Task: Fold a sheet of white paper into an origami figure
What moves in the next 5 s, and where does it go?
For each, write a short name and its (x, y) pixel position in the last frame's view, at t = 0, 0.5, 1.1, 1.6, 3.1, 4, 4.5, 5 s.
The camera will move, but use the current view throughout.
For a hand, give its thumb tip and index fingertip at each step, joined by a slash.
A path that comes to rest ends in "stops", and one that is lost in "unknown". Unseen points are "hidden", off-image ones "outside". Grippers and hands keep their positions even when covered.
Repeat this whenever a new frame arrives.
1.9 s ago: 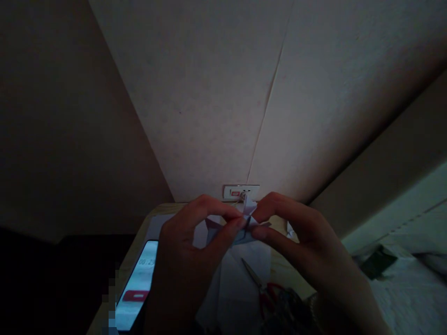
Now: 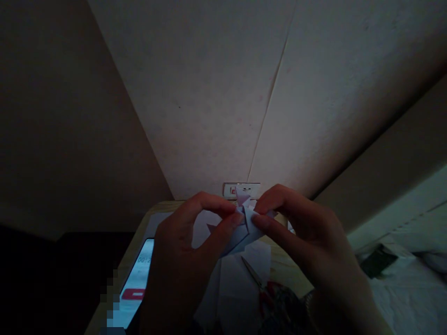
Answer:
folded white paper origami figure: (239, 230) (240, 231) (250, 213) (246, 205) (246, 193) (241, 202) (237, 210) (239, 210)
left hand: (235, 211)/(237, 217) (231, 216)/(232, 224) (246, 221)/(244, 205) (247, 208)/(227, 178) (239, 211)/(234, 210) (239, 215)/(237, 219) (240, 219)/(236, 222) (245, 224)/(242, 217)
right hand: (247, 213)/(255, 224) (245, 218)/(261, 238) (267, 203)/(277, 219) (264, 205)/(278, 223) (247, 216)/(252, 223) (243, 217)/(250, 225) (240, 220)/(247, 230) (246, 225)/(250, 234)

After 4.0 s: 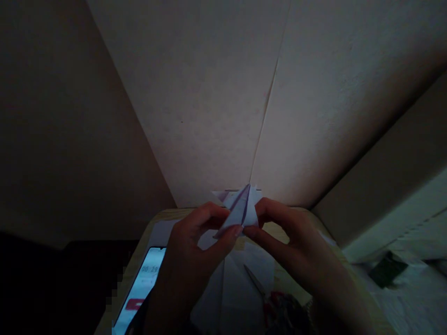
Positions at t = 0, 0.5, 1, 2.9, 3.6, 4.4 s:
folded white paper origami figure: (241, 210) (237, 218) (240, 218) (228, 213) (243, 228) (242, 230)
left hand: (239, 223)/(237, 227) (240, 226)/(237, 230) (245, 232)/(243, 224) (232, 222)/(226, 223) (246, 235)/(241, 229) (239, 232)/(238, 224)
right hand: (243, 225)/(250, 232) (241, 227)/(247, 237) (246, 232)/(250, 242) (281, 220)/(261, 213) (246, 226)/(246, 213) (248, 224)/(249, 223)

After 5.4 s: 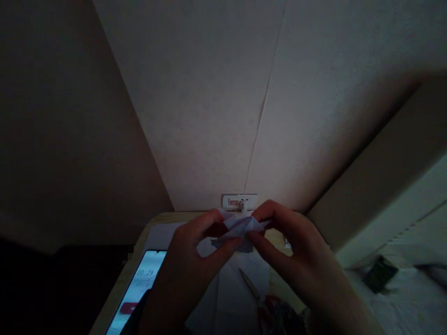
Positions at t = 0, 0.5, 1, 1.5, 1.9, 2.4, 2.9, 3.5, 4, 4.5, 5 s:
folded white paper origami figure: (240, 232) (240, 232) (241, 231) (242, 235) (239, 244) (241, 244) (244, 237) (238, 234) (240, 241) (247, 241) (248, 231)
left hand: (234, 239)/(229, 227) (240, 238)/(234, 233) (240, 237)/(236, 229) (239, 233)/(235, 230) (235, 231)/(227, 243) (234, 228)/(230, 236) (238, 228)/(232, 219) (245, 242)/(230, 211) (245, 245)/(233, 234) (248, 252)/(250, 237) (239, 240)/(238, 218)
right hand: (245, 234)/(247, 233) (247, 231)/(249, 226) (246, 230)/(249, 229) (243, 229)/(246, 236) (242, 235)/(245, 226) (243, 231)/(249, 234) (248, 231)/(249, 227) (247, 231)/(249, 216) (247, 227)/(252, 221) (250, 225)/(265, 243) (257, 220)/(260, 230)

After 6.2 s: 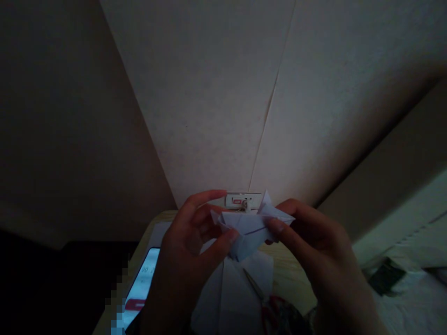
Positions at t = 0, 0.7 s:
left hand: (239, 224)/(224, 195) (240, 224)/(231, 209)
right hand: (263, 217)/(268, 235) (261, 215)/(252, 224)

